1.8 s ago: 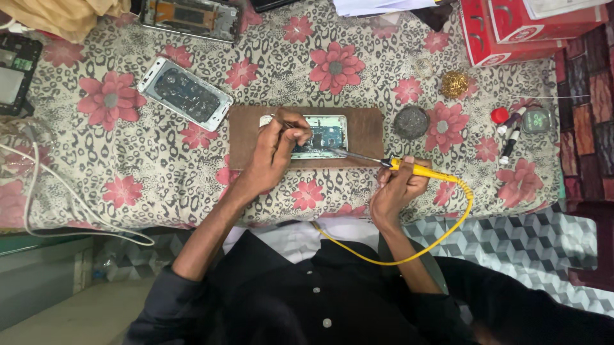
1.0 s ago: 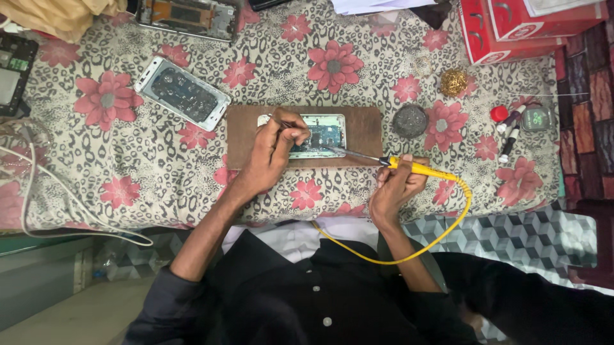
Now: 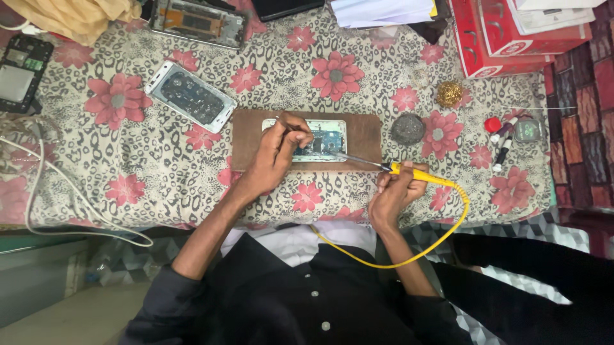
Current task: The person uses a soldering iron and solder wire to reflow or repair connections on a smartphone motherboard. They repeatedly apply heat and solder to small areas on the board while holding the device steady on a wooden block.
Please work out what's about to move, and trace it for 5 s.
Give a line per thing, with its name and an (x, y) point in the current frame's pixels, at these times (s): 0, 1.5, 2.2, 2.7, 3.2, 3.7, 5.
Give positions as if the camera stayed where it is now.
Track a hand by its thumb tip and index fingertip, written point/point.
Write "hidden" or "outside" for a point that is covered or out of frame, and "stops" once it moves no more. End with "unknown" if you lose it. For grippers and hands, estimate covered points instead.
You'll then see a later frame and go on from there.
yellow soldering iron: (398, 169) (393, 168) (394, 166) (393, 169) (386, 175) (384, 179) (387, 170)
metal tweezers: (292, 127) hidden hidden hidden outside (272, 7) hidden
left hand: (298, 133)/(304, 131) outside outside/(493, 339) (491, 335)/(525, 306) outside outside unknown
right hand: (409, 161)/(405, 171) (399, 160)/(397, 168) (400, 159)/(400, 166) (401, 161)/(396, 171) (394, 166)/(390, 176) (394, 168)/(390, 178) (396, 161)/(391, 170)

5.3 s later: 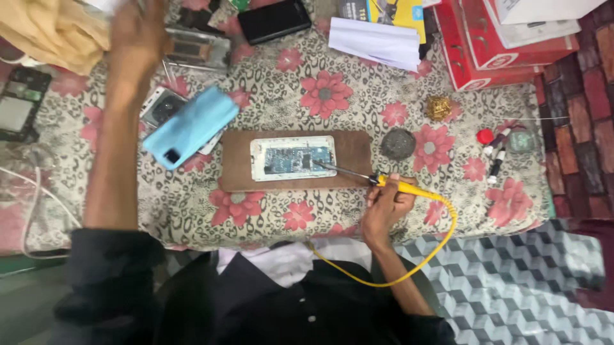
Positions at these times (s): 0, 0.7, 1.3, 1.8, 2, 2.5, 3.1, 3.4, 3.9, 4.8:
metal tweezers: (167, 67) (126, 140) hidden hidden hidden hidden (184, 118) (233, 145) (237, 151) (229, 153)
light blue smartphone: (191, 127) (166, 144) (151, 153) (98, 153) (49, 168) (67, 148) (80, 147) stops
left hand: outside (166, 185)/(120, 163) (124, 200)/(96, 180) (102, 172)/(80, 151) (108, 136)/(84, 112) (140, 58)/(116, 32) (193, 128)/(184, 98) (239, 148)/(243, 127) (228, 139)/(235, 117) (227, 152)/(229, 140)

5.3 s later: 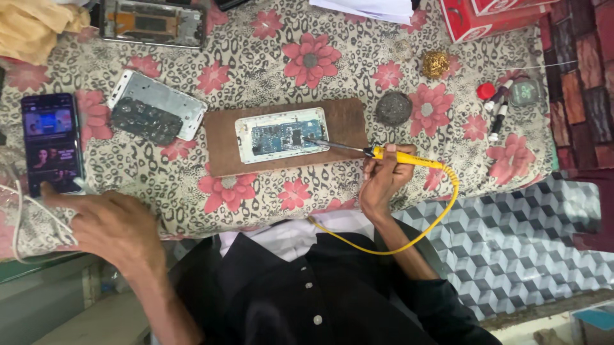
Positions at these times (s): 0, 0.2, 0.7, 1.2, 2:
metal tweezers: (84, 187) (82, 187) (79, 188) (74, 186) (69, 196)
left hand: (101, 207)/(42, 199) (97, 204)/(46, 196) (99, 207)/(45, 189) (96, 205)/(48, 179) (88, 198)/(54, 182)

